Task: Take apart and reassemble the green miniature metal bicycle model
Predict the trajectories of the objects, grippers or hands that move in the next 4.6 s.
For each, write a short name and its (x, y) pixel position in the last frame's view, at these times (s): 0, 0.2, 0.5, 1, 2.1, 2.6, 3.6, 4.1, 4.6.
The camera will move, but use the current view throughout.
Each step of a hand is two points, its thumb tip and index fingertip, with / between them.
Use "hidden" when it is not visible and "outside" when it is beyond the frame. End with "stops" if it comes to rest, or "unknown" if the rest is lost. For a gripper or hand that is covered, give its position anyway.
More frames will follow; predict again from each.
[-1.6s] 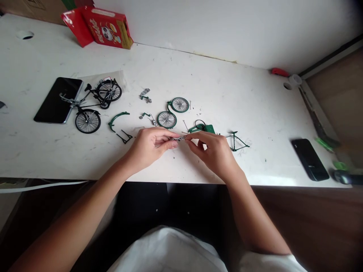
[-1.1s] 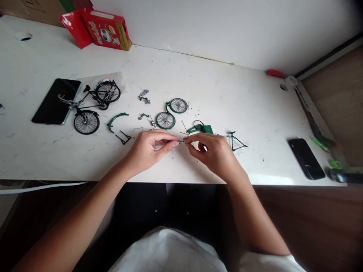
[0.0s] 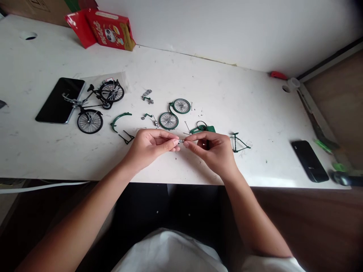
miniature silver handlebar with green grips: (180, 141) (180, 142) (172, 138) (168, 138) (175, 149) (176, 152) (177, 155) (175, 157) hidden
left hand: (182, 141)/(179, 139) (181, 142)/(179, 140) (174, 134)/(169, 134) (169, 135)/(167, 134) (175, 149)/(176, 144) (176, 153)/(179, 146) (178, 157)/(183, 153) (178, 157)/(187, 153) (179, 157)/(189, 155)
right hand: (185, 143)/(187, 140) (184, 143)/(186, 138) (184, 148)/(185, 151) (178, 158)/(176, 160) (176, 146)/(177, 147) (177, 149)/(178, 148) (181, 156)/(181, 154) (183, 159)/(184, 155) (185, 161)/(187, 156)

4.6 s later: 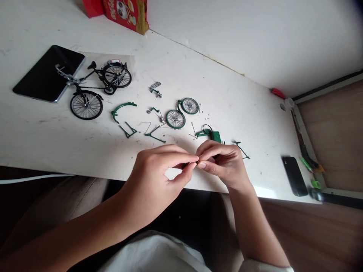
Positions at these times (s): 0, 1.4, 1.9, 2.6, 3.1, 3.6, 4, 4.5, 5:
miniature silver handlebar with green grips: hidden hidden hidden (198, 155) (194, 150) stops
small black-handled screwdriver: hidden hidden hidden (222, 150) (235, 142) (229, 142) (218, 151) (214, 151) (213, 154)
left hand: (191, 162)/(205, 161) (197, 165)/(212, 163) (196, 166)/(210, 163) (197, 157)/(195, 151) (194, 152)/(189, 147) (192, 153)/(189, 147) stops
right hand: (195, 166)/(199, 162) (202, 170)/(207, 163) (200, 170)/(207, 164) (231, 138)/(213, 126) (236, 140)/(232, 121) (240, 145)/(224, 139) (219, 152)/(214, 149) (213, 150)/(209, 150) (205, 155)/(205, 154)

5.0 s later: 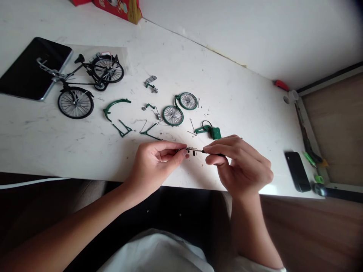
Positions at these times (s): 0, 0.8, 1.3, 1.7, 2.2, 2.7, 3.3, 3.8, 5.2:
miniature silver handlebar with green grips: (190, 150) (181, 137) (180, 136) (181, 137) (181, 135) (181, 139) (177, 142) (176, 141) (170, 133)
small black-handled screwdriver: (212, 153) (203, 150) (202, 151) (201, 153) (202, 151) (199, 154) (198, 153) (197, 150) hidden
left hand: (190, 153)/(188, 147) (175, 144)/(185, 138) (173, 147)/(182, 142) (174, 148)/(186, 143) (173, 145)/(187, 141) (175, 144)/(186, 140) (181, 146)/(184, 139) (181, 146)/(182, 137) (181, 138)/(173, 127)
right hand: (204, 154)/(204, 153) (197, 152)/(201, 149) (200, 148)/(199, 150) (200, 149)/(198, 157) (201, 152)/(201, 161) (198, 152)/(204, 170) (196, 150)/(205, 171) (195, 146)/(205, 167) (200, 140)/(187, 138)

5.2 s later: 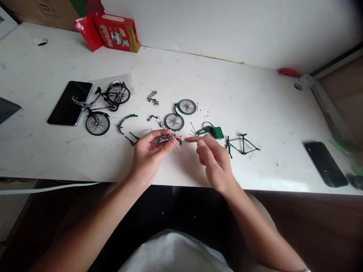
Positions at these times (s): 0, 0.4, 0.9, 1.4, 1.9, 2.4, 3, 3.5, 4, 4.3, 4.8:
miniature silver handlebar with green grips: (170, 138) (174, 139) (182, 149) (182, 148) (181, 146) (181, 147) (182, 147) stops
small black-handled screwdriver: hidden hidden hidden (196, 139) (195, 139) (198, 137) (225, 125) (215, 128) (202, 138) stops
left hand: (179, 141)/(172, 133) (178, 141)/(172, 132) (185, 150)/(183, 145) (189, 150)/(185, 142) (187, 151)/(184, 142) (187, 150)/(184, 141) (188, 152)/(184, 144) (189, 153)/(185, 147) stops
right hand: (197, 141)/(186, 141) (183, 147)/(182, 152) (197, 144)/(194, 153) (191, 148)/(195, 158) (190, 147)/(194, 159) (208, 139)/(199, 150) (227, 125)/(209, 125) (214, 128)/(223, 111) (214, 131)/(213, 130) (210, 133)/(208, 132) (208, 133)/(207, 131)

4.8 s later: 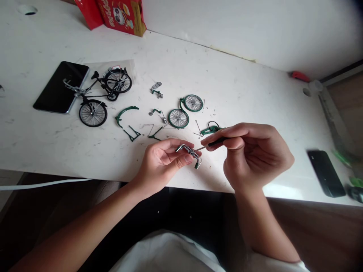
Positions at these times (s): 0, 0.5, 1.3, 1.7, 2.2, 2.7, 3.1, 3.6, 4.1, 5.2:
miniature silver handlebar with green grips: (189, 151) (188, 151) (186, 153) (186, 153) (186, 154) (187, 155) (187, 156) (188, 157) (187, 159) (186, 161)
small black-handled screwdriver: (214, 144) (213, 147) (210, 153) (212, 153) (212, 155) (212, 159) (210, 159) (211, 166) (210, 165) (208, 164)
left hand: (198, 156)/(194, 148) (197, 155)/(193, 148) (197, 157)/(191, 151) (195, 156)/(191, 149) (194, 156)/(191, 151) (193, 157)/(192, 152) (192, 157)/(194, 154) (191, 157)/(194, 155) (188, 159)/(195, 157) (181, 162)/(194, 158)
right hand: (226, 135)/(224, 134) (219, 141)/(217, 141) (210, 146)/(208, 148) (207, 157)/(216, 147) (210, 155)/(216, 153) (219, 168)/(209, 162) (212, 166)/(219, 168) (210, 166)/(221, 174) (208, 159)/(230, 184) (206, 164)/(218, 184)

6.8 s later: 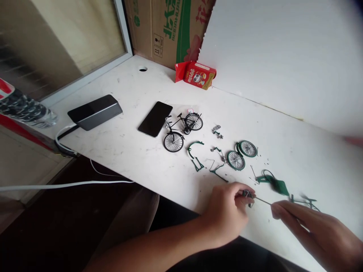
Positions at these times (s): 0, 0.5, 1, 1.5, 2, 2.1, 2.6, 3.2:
miniature silver handlebar with green grips: (248, 196) (250, 191) (254, 194) (259, 198) (259, 197) (259, 197) (262, 199) (261, 200)
small black-handled screwdriver: (272, 206) (289, 193) (287, 199) (317, 218) (302, 209) (302, 209) (302, 209) (305, 219)
left hand: (247, 199)/(259, 195) (253, 194)/(254, 189) (263, 197)/(255, 190) (268, 202)/(260, 195) (273, 205)/(262, 194) (275, 205)/(263, 195) (275, 207)/(268, 199) (271, 205)/(266, 202)
right hand: (271, 212)/(268, 213) (295, 200)/(283, 199) (282, 203)/(280, 187) (314, 223)/(312, 215) (314, 211)/(297, 206) unknown

